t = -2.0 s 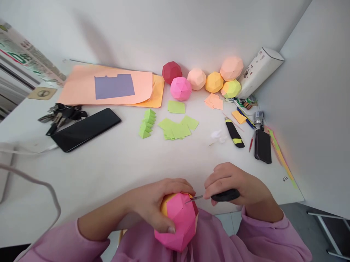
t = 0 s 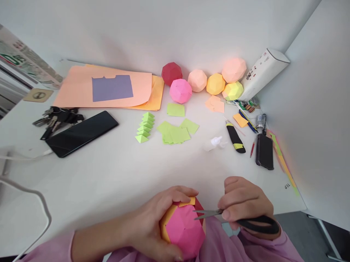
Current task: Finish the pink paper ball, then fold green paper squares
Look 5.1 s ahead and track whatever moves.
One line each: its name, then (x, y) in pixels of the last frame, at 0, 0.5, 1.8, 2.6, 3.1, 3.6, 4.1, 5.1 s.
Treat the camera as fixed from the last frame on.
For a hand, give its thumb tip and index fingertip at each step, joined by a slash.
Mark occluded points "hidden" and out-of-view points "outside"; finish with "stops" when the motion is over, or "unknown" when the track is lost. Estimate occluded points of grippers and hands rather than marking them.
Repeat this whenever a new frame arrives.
pink paper ball with yellow and red facets: (183, 229) (184, 229) (183, 185) (182, 188) (183, 190) (183, 190) (183, 187) (188, 192)
black-handled scissors: (236, 218) (235, 219) (206, 161) stops
left hand: outside/(191, 204) outside/(192, 214) (184, 201)/(183, 191) (189, 205)/(189, 172) (187, 213)/(183, 164) (186, 204)/(189, 171) (183, 196)/(191, 173) (187, 209)/(190, 174)
right hand: (231, 227)/(222, 219) (232, 227)/(220, 220) (191, 181)/(184, 170) (190, 181)/(179, 167) (185, 208)/(179, 172) (186, 206)/(177, 175) (185, 202)/(179, 171) (195, 178)/(181, 167)

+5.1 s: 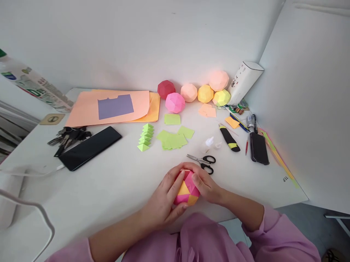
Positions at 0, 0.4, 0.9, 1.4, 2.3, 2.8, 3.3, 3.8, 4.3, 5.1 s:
pink paper ball with yellow and red facets: (187, 188) (187, 188) (186, 187) (188, 183) (184, 177) (185, 180) (184, 182) (178, 181) (179, 183) (180, 188)
black-handled scissors: (203, 162) (203, 162) (203, 162) (203, 162) (202, 163) (202, 162) (205, 160) (214, 178) (214, 180) (213, 204)
left hand: (188, 204)/(188, 171) (187, 202)/(189, 173) (183, 201)/(191, 182) (181, 192)/(184, 167) (188, 196)/(180, 162) (186, 196)/(183, 164) (184, 197)/(186, 168) (184, 192)/(179, 164) (185, 195)/(182, 167) (185, 207)/(188, 178)
right hand: (192, 175)/(180, 167) (192, 175)/(180, 169) (190, 173)/(180, 168) (193, 184)/(185, 163) (211, 162)/(203, 159) (210, 166)/(203, 164) (227, 180)/(203, 162) (215, 176)/(208, 175) (215, 175)/(210, 179) (220, 197)/(221, 205)

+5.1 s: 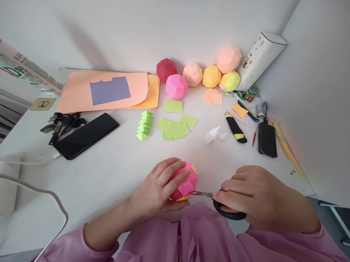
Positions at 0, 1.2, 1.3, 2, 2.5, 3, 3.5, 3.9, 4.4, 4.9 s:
black-handled scissors: (218, 200) (209, 197) (210, 197) (222, 186) (213, 179) (209, 182) (216, 180) (217, 181) (219, 187) (217, 186)
left hand: (187, 199)/(191, 171) (186, 196)/(191, 165) (186, 193)/(189, 162) (181, 201)/(190, 169) (185, 196)/(188, 165) (183, 188)/(188, 165) (185, 191)/(194, 171) (185, 193)/(194, 182) (186, 189)/(191, 184) (185, 189)/(190, 188)
right hand: (226, 195)/(226, 202) (212, 191)/(223, 198) (212, 197)/(216, 197) (233, 194)/(220, 185) (219, 168)/(219, 175) (215, 178)/(209, 179) (219, 171)/(219, 177) (223, 177)/(216, 178) (223, 178)/(222, 183) (223, 184)/(216, 183)

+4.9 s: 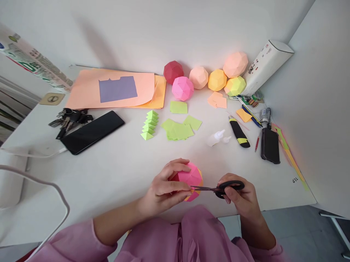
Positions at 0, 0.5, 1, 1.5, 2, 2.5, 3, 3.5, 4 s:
black-handled scissors: (220, 189) (219, 187) (217, 189) (215, 188) (228, 169) (220, 163) stops
left hand: (188, 190)/(194, 190) (191, 192)/(196, 190) (189, 191)/(194, 194) (187, 189)/(191, 190) (180, 181)/(185, 180) (186, 189)/(191, 163) (183, 181)/(193, 162) (186, 183)/(192, 165) (187, 189)/(191, 163)
right hand: (226, 187)/(219, 186) (225, 178)/(222, 182) (223, 183)/(218, 185) (222, 186)/(215, 185) (233, 166)/(231, 163) (192, 192)/(186, 182) (198, 182)/(192, 179) (197, 184)/(191, 179) (200, 179)/(191, 179)

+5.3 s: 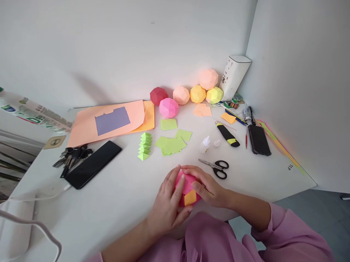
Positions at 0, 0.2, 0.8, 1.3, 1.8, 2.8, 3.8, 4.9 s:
left hand: (191, 204)/(186, 175) (183, 194)/(183, 169) (191, 206)/(183, 170) (193, 205)/(184, 170) (193, 204)/(179, 170) (169, 176)/(184, 168) (166, 174)/(190, 171) (188, 203)/(174, 168)
right hand: (192, 184)/(182, 172) (193, 183)/(182, 174) (192, 192)/(191, 190) (194, 192)/(187, 186) (194, 194)/(185, 167) (191, 222)/(187, 171) (191, 224)/(186, 169) (194, 165)/(177, 177)

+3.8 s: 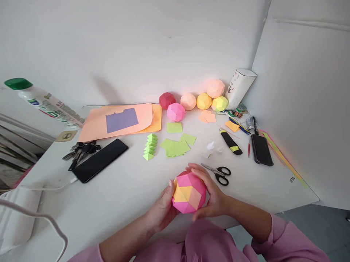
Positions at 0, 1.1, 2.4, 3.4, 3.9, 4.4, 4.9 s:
pink paper ball with yellow and red facets: (189, 191) (188, 188) (189, 196) (187, 184) (189, 189) (195, 211) (194, 210)
left hand: (170, 176)/(192, 174) (190, 206)/(179, 169) (188, 206)/(185, 173) (193, 208)/(177, 172) (176, 193)/(177, 169) (182, 220)/(197, 182) (184, 224)/(194, 186)
right hand: (193, 227)/(190, 171) (197, 169)/(180, 179) (195, 171)/(180, 189) (204, 165)/(188, 170) (199, 170)/(188, 172) (197, 172)/(193, 182) (208, 226)/(190, 197)

